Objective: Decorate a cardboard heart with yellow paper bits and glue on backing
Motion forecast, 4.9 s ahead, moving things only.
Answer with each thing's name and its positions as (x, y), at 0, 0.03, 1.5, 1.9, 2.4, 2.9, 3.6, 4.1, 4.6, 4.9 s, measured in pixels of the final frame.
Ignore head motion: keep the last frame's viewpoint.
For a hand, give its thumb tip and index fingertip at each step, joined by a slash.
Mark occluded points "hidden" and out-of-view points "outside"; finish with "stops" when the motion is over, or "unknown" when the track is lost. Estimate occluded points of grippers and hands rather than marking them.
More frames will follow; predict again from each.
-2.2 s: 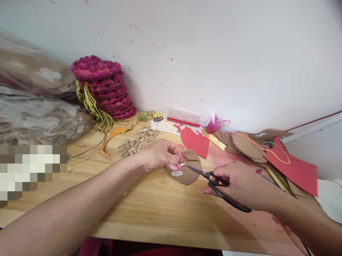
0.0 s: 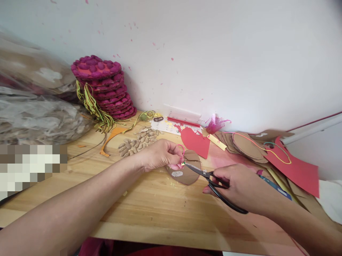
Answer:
black-handled scissors: (212, 180) (212, 180) (199, 179) (209, 152) (200, 147) (200, 148) (202, 146) (199, 147) (199, 147) (203, 146)
small yellow paper star: (183, 164) (183, 164) hidden (184, 149) (185, 151) (185, 151) (186, 148) stops
small green star gem: (183, 163) (183, 163) hidden hidden (185, 150) (185, 150) hidden hidden hidden hidden
left hand: (188, 163)/(184, 162) (188, 163)/(184, 162) (180, 162)/(179, 162) (187, 147)/(182, 148) (188, 148)/(184, 151) (188, 149)/(183, 150) (181, 142)/(176, 142) (168, 127)/(163, 130) (166, 124)/(166, 124) (188, 137)/(183, 141)
right hand: (207, 185)/(229, 190) (206, 185)/(229, 190) (194, 184)/(207, 187) (195, 156)/(200, 163) (187, 153)/(188, 152) (187, 152)/(189, 152) (190, 148)/(190, 151) (189, 148)/(187, 151) (189, 148)/(188, 151) (192, 151)/(192, 152)

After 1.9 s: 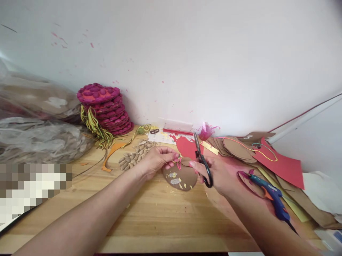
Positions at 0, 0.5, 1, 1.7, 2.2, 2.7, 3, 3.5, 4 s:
black-handled scissors: (201, 158) (193, 154) (194, 155) (195, 153) (193, 154) (193, 154) (196, 153) stops
left hand: (182, 155)/(178, 157) (183, 156)/(180, 159) (183, 156)/(179, 158) (177, 151)/(172, 152) (164, 139)/(160, 141) (162, 136)/(162, 136) (182, 146)/(179, 150) (185, 151)/(182, 157) (187, 157)/(182, 159)
right hand: (190, 163)/(195, 169) (183, 160)/(184, 160) (183, 159)/(185, 159) (185, 155)/(185, 158) (184, 156)/(183, 159) (184, 156)/(184, 159) (186, 158)/(187, 159) stops

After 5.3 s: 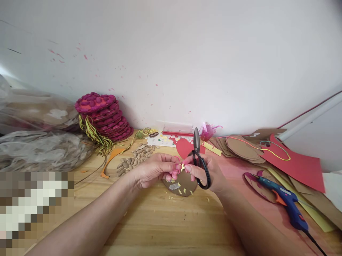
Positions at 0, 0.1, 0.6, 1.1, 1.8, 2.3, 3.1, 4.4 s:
small yellow paper star: (183, 166) (183, 167) (184, 169) (184, 174) (182, 159) stops
left hand: (182, 168)/(181, 171) (182, 169)/(181, 171) (183, 169)/(181, 173) (184, 174)/(182, 176) (183, 161)/(179, 162) (184, 163)/(182, 162) (183, 158)/(178, 161) (181, 157)/(179, 162)
right hand: (184, 169)/(185, 165) (183, 168)/(185, 166) (186, 169)/(185, 165) (185, 171)/(186, 170) (184, 165)/(184, 163) (184, 164)/(186, 164) (186, 159)/(186, 162) (184, 160)/(186, 163)

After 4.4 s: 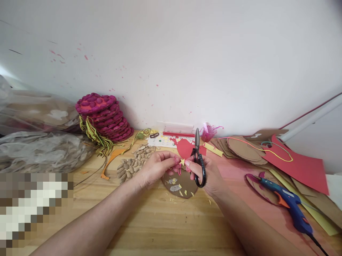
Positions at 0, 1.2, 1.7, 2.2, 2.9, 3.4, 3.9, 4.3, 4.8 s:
black-handled scissors: (198, 156) (190, 169) (190, 169) (190, 170) (191, 170) (191, 170) (191, 170) (190, 171) (193, 162)
small yellow paper star: (182, 161) (168, 148) (168, 151) (168, 151) (168, 151) (168, 152) (167, 152) (167, 152) (170, 151)
left hand: (182, 158)/(180, 163) (170, 147)/(167, 150) (171, 149)/(166, 152) stops
right hand: (185, 161)/(187, 164) (184, 176)/(192, 181) (182, 177)/(197, 181) (183, 176)/(191, 182) (184, 176)/(191, 181) (183, 175)/(190, 182) (183, 176)/(191, 183) (182, 175)/(190, 183) (182, 166)/(188, 172)

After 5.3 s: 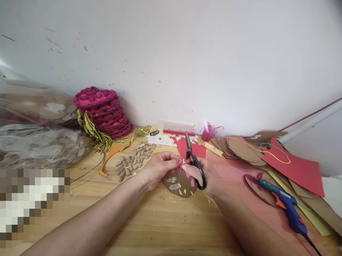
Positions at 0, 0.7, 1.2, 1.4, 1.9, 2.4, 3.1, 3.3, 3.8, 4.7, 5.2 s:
black-handled scissors: (193, 159) (190, 163) (189, 166) (189, 167) (188, 168) (188, 168) (187, 167) (187, 167) (189, 165) (208, 180) (207, 181)
small yellow paper star: (183, 161) (182, 167) (171, 145) (170, 144) (170, 145) (170, 145) (169, 145) (169, 145) (169, 144) (175, 157) (178, 161)
left hand: (185, 161)/(181, 164) (180, 170)/(179, 169) (173, 146)/(169, 148) (172, 144)/(168, 146) (171, 143)/(166, 146) (171, 143)/(166, 146) (170, 144)/(166, 146) (171, 144)/(166, 146) (170, 143)/(165, 145) (178, 156)/(174, 158) (181, 161)/(177, 162)
right hand: (181, 167)/(182, 168) (180, 171)/(183, 173) (182, 171)/(187, 178) (181, 174)/(187, 179) (180, 174)/(187, 179) (178, 174)/(188, 180) (178, 173)/(189, 181) (178, 173)/(190, 180) (179, 168)/(186, 177) (198, 189)/(217, 192) (198, 191)/(215, 193)

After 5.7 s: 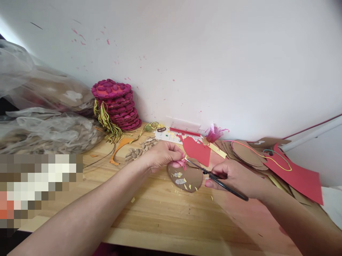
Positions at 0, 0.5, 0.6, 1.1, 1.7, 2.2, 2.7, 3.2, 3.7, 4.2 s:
black-handled scissors: (213, 177) (212, 176) (212, 176) (212, 176) (210, 174) (202, 151) (203, 153) (199, 157) (199, 158) (197, 161)
small yellow paper star: (186, 157) (186, 157) (186, 157) (186, 157) (185, 152) (190, 153) (189, 158) (188, 165) (187, 166) (185, 148)
left hand: (190, 157)/(185, 158) (189, 157)/(185, 159) (189, 158)/(185, 159) (189, 157)/(185, 158) (187, 152)/(184, 153) (191, 151)/(187, 153) (192, 154)/(189, 157) (191, 163)/(188, 162) (190, 163)/(188, 165) (187, 147)/(183, 149)
right hand: (206, 187)/(223, 186) (206, 186)/(222, 185) (205, 186)/(222, 185) (206, 185)/(222, 184) (203, 182)/(220, 184) (190, 155)/(190, 158) (192, 157)/(193, 160) (189, 164)/(191, 165) (189, 166)/(190, 167) (189, 163)/(190, 171)

